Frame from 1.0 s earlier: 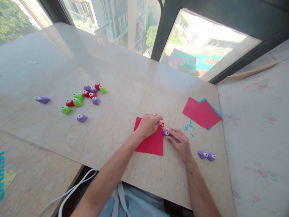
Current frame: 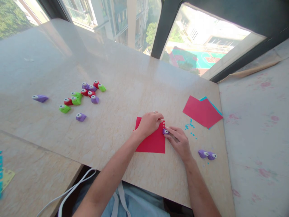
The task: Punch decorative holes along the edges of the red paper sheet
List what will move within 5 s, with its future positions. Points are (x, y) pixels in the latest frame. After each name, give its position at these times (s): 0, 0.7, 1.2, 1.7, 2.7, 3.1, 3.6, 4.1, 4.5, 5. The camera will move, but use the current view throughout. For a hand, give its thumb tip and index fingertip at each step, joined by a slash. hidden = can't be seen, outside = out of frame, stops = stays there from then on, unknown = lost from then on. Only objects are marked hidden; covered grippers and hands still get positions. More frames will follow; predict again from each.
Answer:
right hand: (167, 135)/(165, 127) (167, 134)/(164, 127) (166, 134)/(164, 126) (165, 136)/(164, 125) (169, 129)/(171, 128) (166, 130)/(170, 131) (165, 130)/(171, 132) (166, 131)/(172, 132) (167, 130)/(172, 131) (163, 135)/(163, 129)

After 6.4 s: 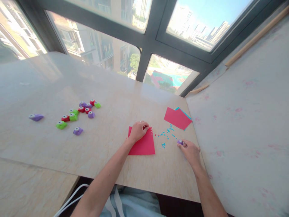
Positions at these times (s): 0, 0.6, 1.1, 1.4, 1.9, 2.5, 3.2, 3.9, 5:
red paper sheet: (143, 143) (143, 145) (142, 148) (141, 150) (141, 153) (140, 153) (148, 140) hidden (143, 145)
red craft punch: (88, 110) (88, 110) (88, 110) (88, 110) (89, 112) (91, 120) (95, 136) (131, 118) (160, 139)
right hand: (179, 144)/(179, 142) (165, 139)/(165, 136) (111, 125)/(108, 124) (93, 123)/(89, 116) (86, 114)/(85, 112) (88, 121)/(89, 121) (93, 141)/(92, 139) (130, 119)/(126, 116) (158, 143)/(156, 136)

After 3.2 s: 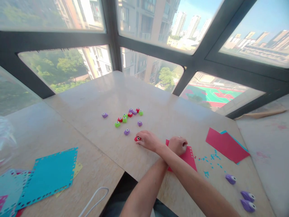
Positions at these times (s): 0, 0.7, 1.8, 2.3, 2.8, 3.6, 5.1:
red paper sheet: (186, 159) hidden (181, 162) stops
red craft punch: (138, 139) (173, 130) (203, 163) (201, 161) (197, 161) stops
right hand: (137, 142)/(137, 140) (175, 132)/(169, 128) (202, 166)/(198, 157) (198, 161)/(197, 161) (195, 162)/(193, 158) (196, 162)/(194, 156) (197, 162)/(195, 156)

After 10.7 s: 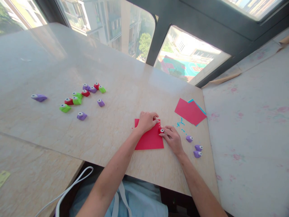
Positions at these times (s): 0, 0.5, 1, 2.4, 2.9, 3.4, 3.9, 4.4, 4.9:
right hand: (161, 133)/(160, 127) (161, 134)/(160, 128) (160, 134)/(160, 128) (160, 135)/(159, 128) (162, 134)/(163, 127) (161, 131)/(165, 132) (160, 131)/(166, 133) (161, 131)/(167, 134) (164, 128)/(169, 133)

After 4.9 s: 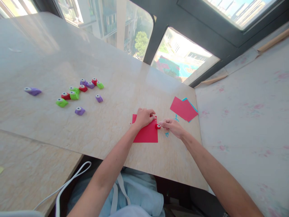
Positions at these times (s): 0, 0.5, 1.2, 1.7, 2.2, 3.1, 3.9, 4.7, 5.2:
red paper sheet: (146, 132) (144, 132) (143, 133) (142, 133) (142, 133) (142, 138) (146, 134) (147, 133) (144, 134)
red craft punch: (158, 126) (158, 127) (161, 125) (180, 134) (181, 137) stops
purple craft punch: (99, 98) (99, 98) (99, 98) (99, 98) (99, 98) (99, 98) (96, 100) (106, 100) (156, 121)
right hand: (160, 123)/(165, 128) (159, 131)/(157, 125) (161, 128)/(161, 125) (179, 135)/(179, 133) (180, 138)/(181, 136) (114, 108)/(111, 105) (92, 104)/(98, 101) (104, 103)/(104, 100) (155, 124)/(155, 120)

